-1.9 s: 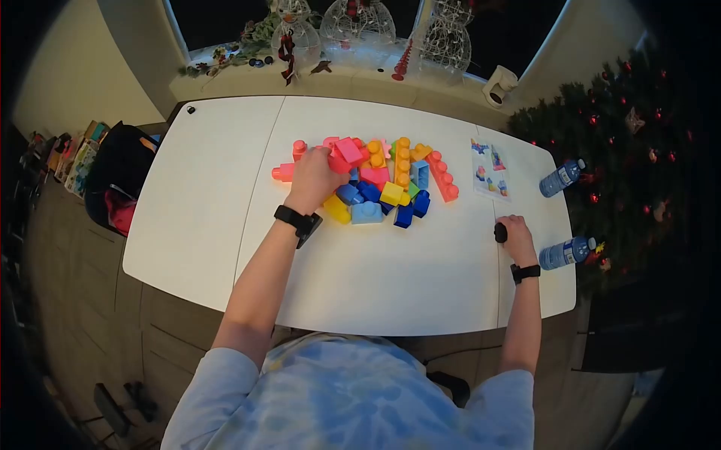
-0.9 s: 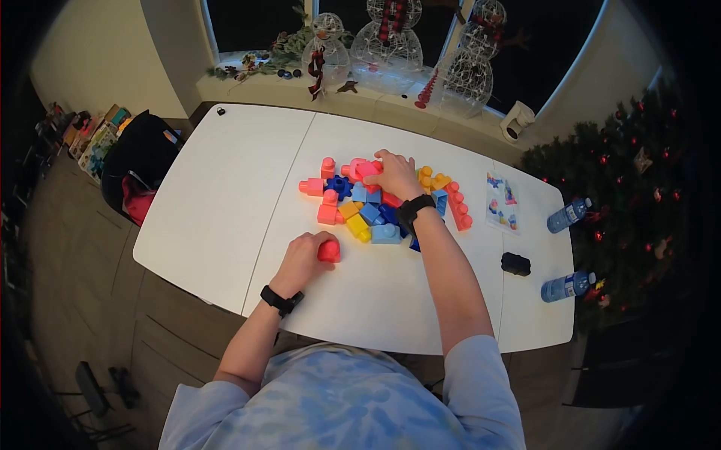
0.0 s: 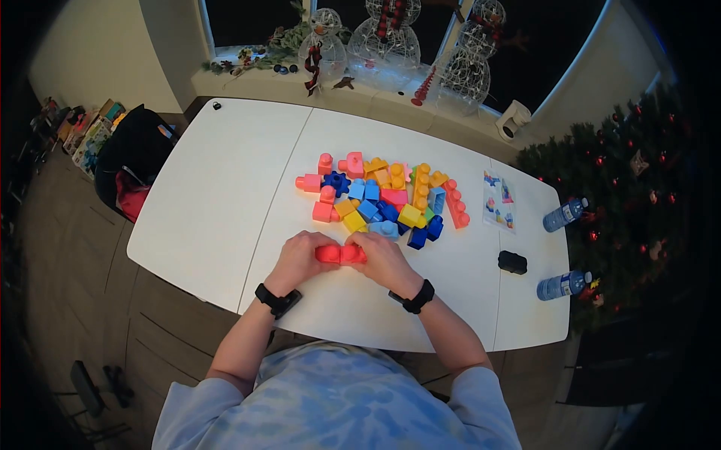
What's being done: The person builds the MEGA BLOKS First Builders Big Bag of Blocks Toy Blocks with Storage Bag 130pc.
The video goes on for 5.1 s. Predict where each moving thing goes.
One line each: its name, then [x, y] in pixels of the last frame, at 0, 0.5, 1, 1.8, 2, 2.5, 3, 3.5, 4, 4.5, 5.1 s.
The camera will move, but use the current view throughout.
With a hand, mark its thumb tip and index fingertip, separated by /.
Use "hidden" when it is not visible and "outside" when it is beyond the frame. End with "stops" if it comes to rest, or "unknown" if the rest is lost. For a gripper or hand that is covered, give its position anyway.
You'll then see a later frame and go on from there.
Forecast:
red sloped block: [394, 197] [394, 197] [384, 195] [392, 261] [392, 263] [381, 266] [392, 269] stops
long coral four-stud block: [456, 204] [456, 204] [456, 204] [456, 204] [456, 204] [456, 204] [456, 204] [466, 192] [353, 259] [351, 261] [360, 265]
right hand: [352, 260]/[352, 243] [386, 190]/[387, 177] [389, 188]/[388, 184] [403, 263]/[401, 250] [403, 264]/[409, 239] [374, 275]/[377, 258] [409, 242]/[420, 218] [464, 206]/[473, 198] [376, 269]/[370, 249] [373, 268]/[369, 254] [391, 227]/[402, 211]

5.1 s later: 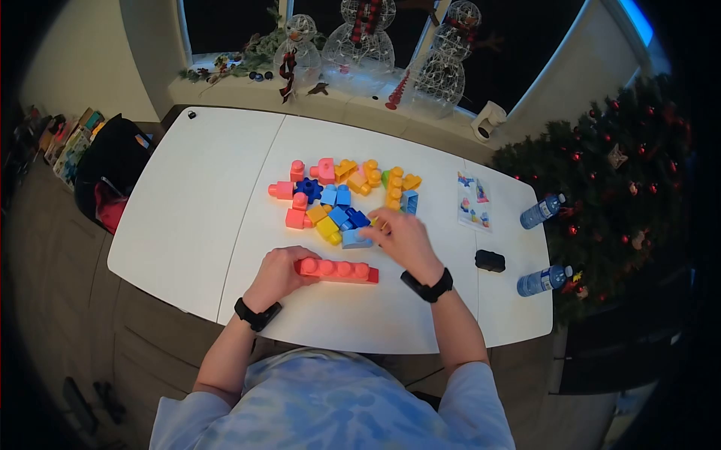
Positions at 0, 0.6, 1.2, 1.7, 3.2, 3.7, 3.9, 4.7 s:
red sloped block: [372, 276] [372, 276] [369, 267] [367, 261] hidden hidden hidden hidden
long orange four-stud block: [394, 188] [391, 187] [335, 252] [333, 258] stops
coral single-stud block: [300, 201] [300, 201] [300, 201] [300, 201] [293, 194] [312, 255] stops
left hand: [314, 276]/[315, 257] [311, 283]/[312, 258] [311, 280]/[306, 237] [310, 280]/[311, 248] [290, 199]/[293, 184] [308, 265]/[315, 243] [311, 280]/[315, 244] [294, 225]/[297, 207]
right hand: [363, 231]/[374, 215] [397, 194]/[406, 179] [355, 254]/[352, 241] [351, 285]/[348, 254] stops

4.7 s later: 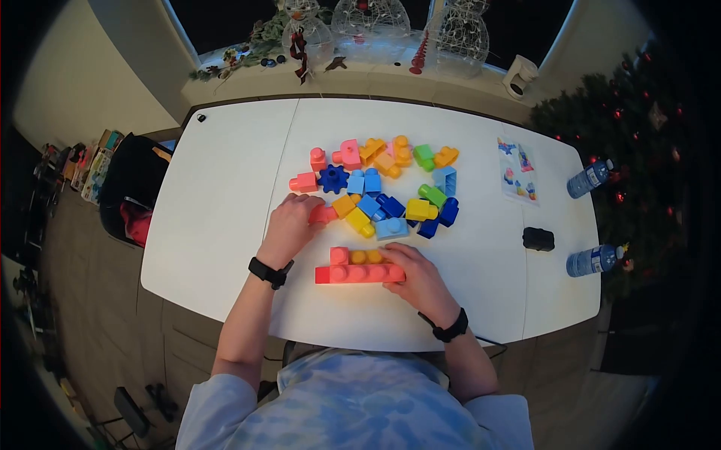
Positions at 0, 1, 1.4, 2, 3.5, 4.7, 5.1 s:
long coral four-stud block: [366, 273] [368, 273] [368, 273] [365, 273] [378, 273] [374, 277] [381, 276]
long orange four-stud block: [366, 256] [375, 256] [375, 257] [374, 256] [388, 257] [388, 261] hidden
coral single-stud block: [322, 214] [357, 255] [357, 254] [357, 257] [357, 257] hidden hidden
coral single-stud block: [318, 159] [318, 159] [318, 159] [318, 159] [375, 256] hidden hidden
coral single-stud block: [304, 182] [304, 182] [304, 182] [304, 182] [304, 182] [389, 247] [390, 253]
left hand: [320, 221]/[321, 201] [355, 284]/[362, 242] [356, 285]/[358, 246] [310, 168]/[303, 142] [378, 257]/[380, 241] [383, 259]/[393, 232] [385, 261]/[396, 237]
right hand: [388, 282]/[382, 248] [388, 281]/[380, 247] [387, 280]/[380, 248] [387, 280]/[381, 249] [387, 278]/[385, 229] [384, 283]/[399, 222] [379, 283]/[407, 215]

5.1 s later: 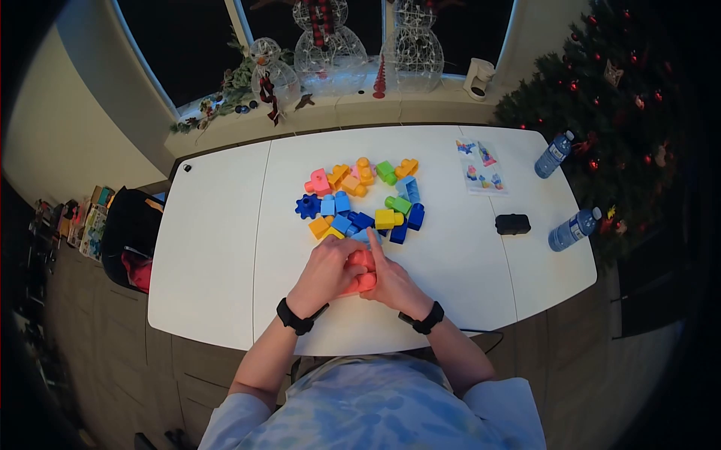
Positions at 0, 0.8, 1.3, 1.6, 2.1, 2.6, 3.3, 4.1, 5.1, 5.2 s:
long coral four-stud block: [360, 282] [342, 286] [340, 287] [341, 288] [342, 287] [341, 286] [320, 291] [344, 287] [318, 291] [318, 290]
orange two-stud block: [364, 171] [364, 171] [364, 171] [364, 171] [360, 172] [337, 222] [325, 281] [335, 277] stops
orange two-stud block: [338, 174] [338, 174] [338, 174] [338, 174] [338, 174] [338, 174] [338, 174] [338, 182] [344, 275] [345, 274]
left hand: [359, 267]/[364, 244] [331, 300]/[315, 254] [326, 298]/[316, 263] [324, 297]/[318, 266] stops
right hand: [360, 290]/[373, 224] [361, 293]/[352, 249] [357, 294]/[353, 253] [359, 291]/[355, 247] [365, 180]/[350, 157] [338, 239]/[323, 198] [331, 292]/[309, 265] [339, 194]/[334, 178] [349, 291]/[331, 257] [352, 289]/[333, 257]

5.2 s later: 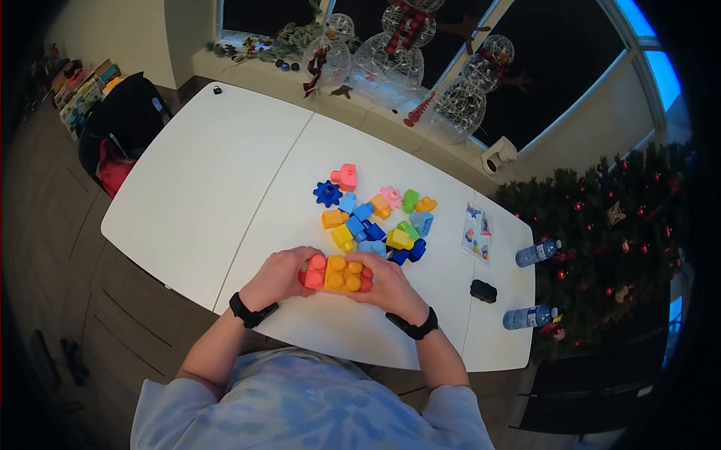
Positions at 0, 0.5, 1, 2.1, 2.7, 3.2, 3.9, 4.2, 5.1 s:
long coral four-stud block: [315, 279] [317, 278] [340, 293] hidden [338, 292] [332, 290] stops
orange single-stud block: [380, 206] [380, 206] [380, 206] [318, 258] [320, 259] [312, 258] stops
orange single-stud block: [332, 219] [332, 219] [332, 219] [332, 219] [331, 220] [355, 227] [376, 228] [368, 258] [364, 261]
yellow single-stud block: [342, 238] [342, 238] [342, 238] [342, 238] [342, 238] [362, 239] [388, 246] stops
light blue sloped block: [372, 247] [372, 247] [372, 247] [372, 247] [372, 247] [391, 266] [405, 267] stops
light blue single-stud block: [347, 202] [347, 202] [347, 202] [347, 202] [358, 202] [366, 201] [372, 205] stops
blue single-stud block: [363, 211] [363, 211] [363, 211] [363, 211] [372, 207] [380, 203] [387, 202] stops
dark blue single-stud block: [373, 231] [373, 231] [373, 231] [373, 231] [385, 225] [396, 220] [400, 221] stops
left hand: [313, 289]/[321, 257] [332, 289]/[332, 252] [327, 293]/[328, 244] unknown
right hand: [351, 292]/[349, 255] [346, 291]/[349, 257] [373, 240]/[382, 205] [320, 264]/[316, 245] [331, 228]/[322, 214] [375, 238]/[350, 231] [381, 237]/[376, 212] [371, 267]/[368, 243] [433, 190]/[437, 178]

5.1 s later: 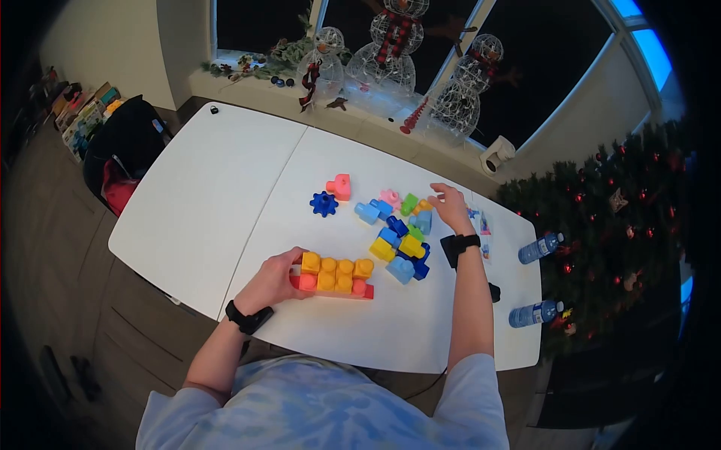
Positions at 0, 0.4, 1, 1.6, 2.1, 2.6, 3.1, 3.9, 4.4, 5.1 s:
orange two-stud block: [422, 206] [421, 207] [388, 225] [337, 262] stops
yellow single-stud block: [411, 246] [411, 246] [411, 246] [411, 246] [411, 246] [411, 246] [411, 246] [404, 232] [314, 254] [314, 253]
left hand: [310, 289]/[308, 255] [313, 290]/[310, 255] [313, 290]/[311, 255] [312, 289]/[311, 255] [312, 291]/[311, 257] [311, 290]/[311, 258] [314, 291]/[311, 258] [313, 281]/[309, 240] [316, 270]/[315, 250] [318, 268]/[315, 243]
right hand: [426, 194]/[430, 181] [415, 215]/[420, 197] [375, 234]/[391, 212] [337, 270]/[336, 247] [343, 272]/[337, 246] [363, 273]/[358, 254] [361, 273]/[357, 255] [398, 244]/[405, 223] [310, 268]/[314, 247] [386, 206]/[395, 196]

